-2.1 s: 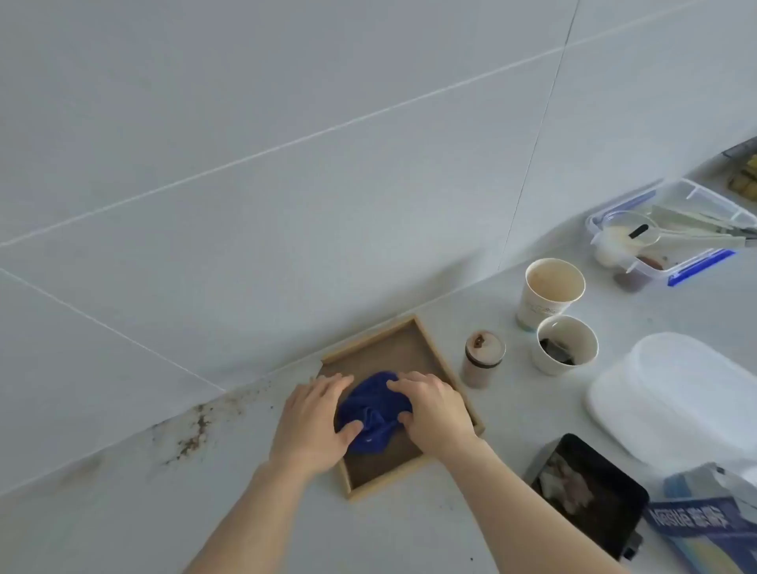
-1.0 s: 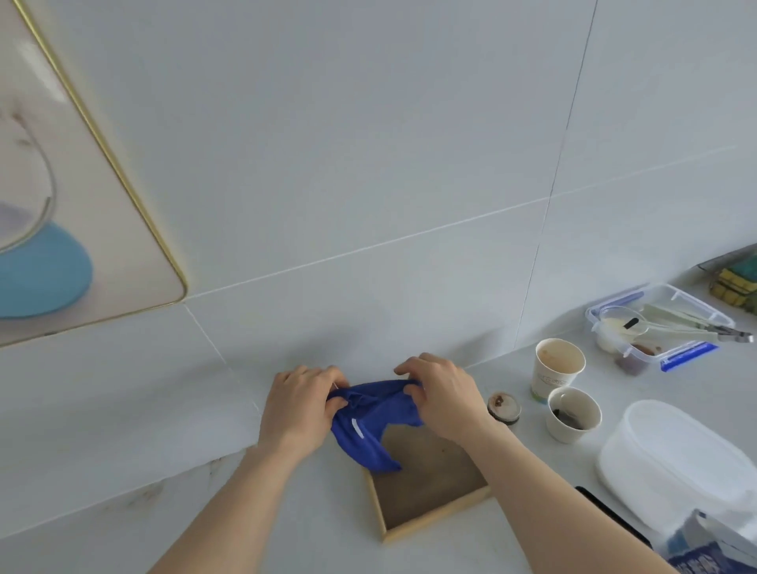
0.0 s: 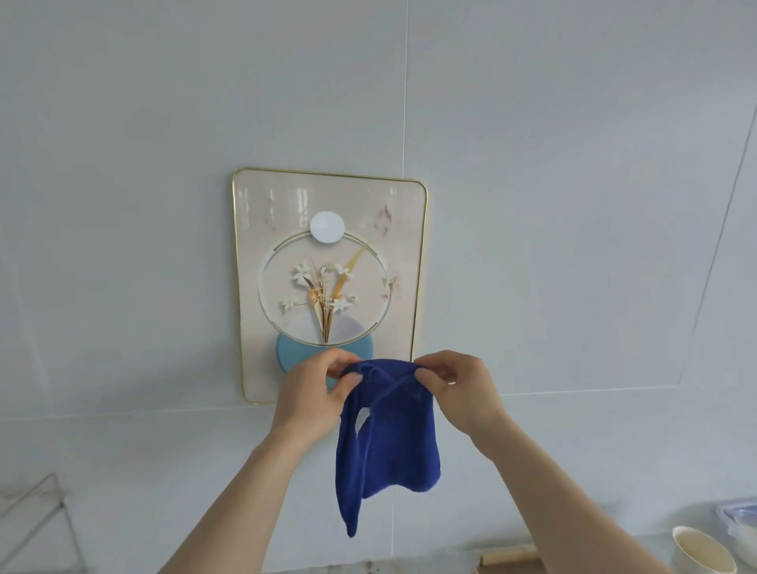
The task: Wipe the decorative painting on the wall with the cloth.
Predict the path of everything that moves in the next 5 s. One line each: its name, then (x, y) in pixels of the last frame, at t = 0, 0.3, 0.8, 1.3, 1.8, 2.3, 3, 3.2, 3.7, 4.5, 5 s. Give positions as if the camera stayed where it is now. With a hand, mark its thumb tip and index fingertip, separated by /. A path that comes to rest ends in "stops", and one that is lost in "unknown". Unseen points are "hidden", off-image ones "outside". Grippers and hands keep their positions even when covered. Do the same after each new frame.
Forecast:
blue cloth: (387, 432) (376, 374) (374, 405) (408, 331) (396, 262) (385, 265) (406, 354) (409, 361) (432, 244) (387, 232) (405, 284)
left hand: (356, 374)/(361, 364) (352, 314)/(358, 303) (353, 355)/(358, 345) (341, 351)/(347, 330) (356, 287)/(348, 252) stops
right hand: (425, 376)/(414, 371) (421, 312)/(395, 328) (435, 342)/(356, 361) (407, 325)/(410, 311) (400, 279)/(400, 241) (377, 262)/(384, 238) (389, 355)/(375, 336) (405, 362)/(374, 343) (447, 225)/(453, 194) (370, 224)/(376, 200) (390, 280)/(384, 255)

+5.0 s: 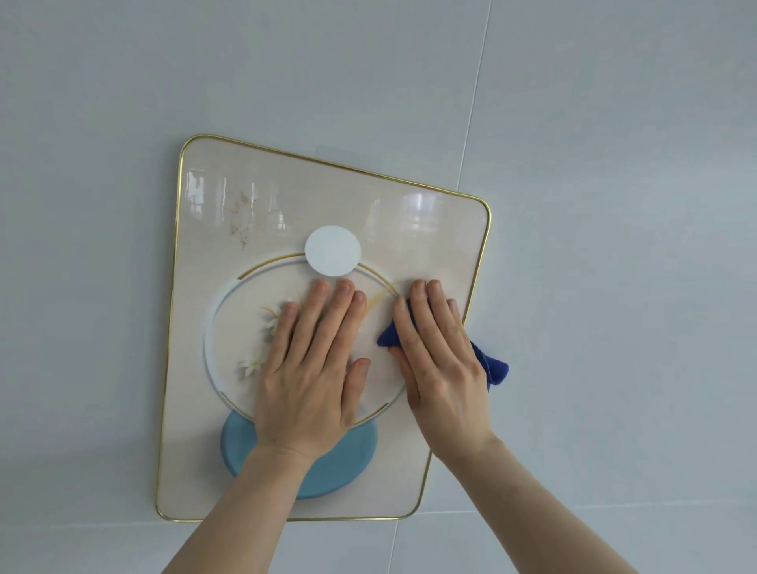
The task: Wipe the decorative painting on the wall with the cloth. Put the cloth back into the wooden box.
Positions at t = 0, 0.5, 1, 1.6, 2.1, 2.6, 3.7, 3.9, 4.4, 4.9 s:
blue cloth: (442, 352) (483, 435) (489, 387) (249, 175) (249, 257) (271, 283) outside outside outside outside
left hand: (358, 348)/(350, 290) (361, 351)/(352, 289) (214, 374)/(151, 319) (253, 381)/(168, 273) (247, 374)/(168, 285) (245, 375)/(165, 284) (291, 443)/(269, 366) outside/(381, 471) (409, 557)/(390, 539) outside
right hand: (414, 338)/(411, 301) (476, 438)/(460, 393) (508, 329)/(496, 355) (231, 168)/(242, 137) (229, 261)/(224, 223) (264, 297)/(241, 267) (460, 525)/(464, 512) (422, 555)/(458, 528) outside outside

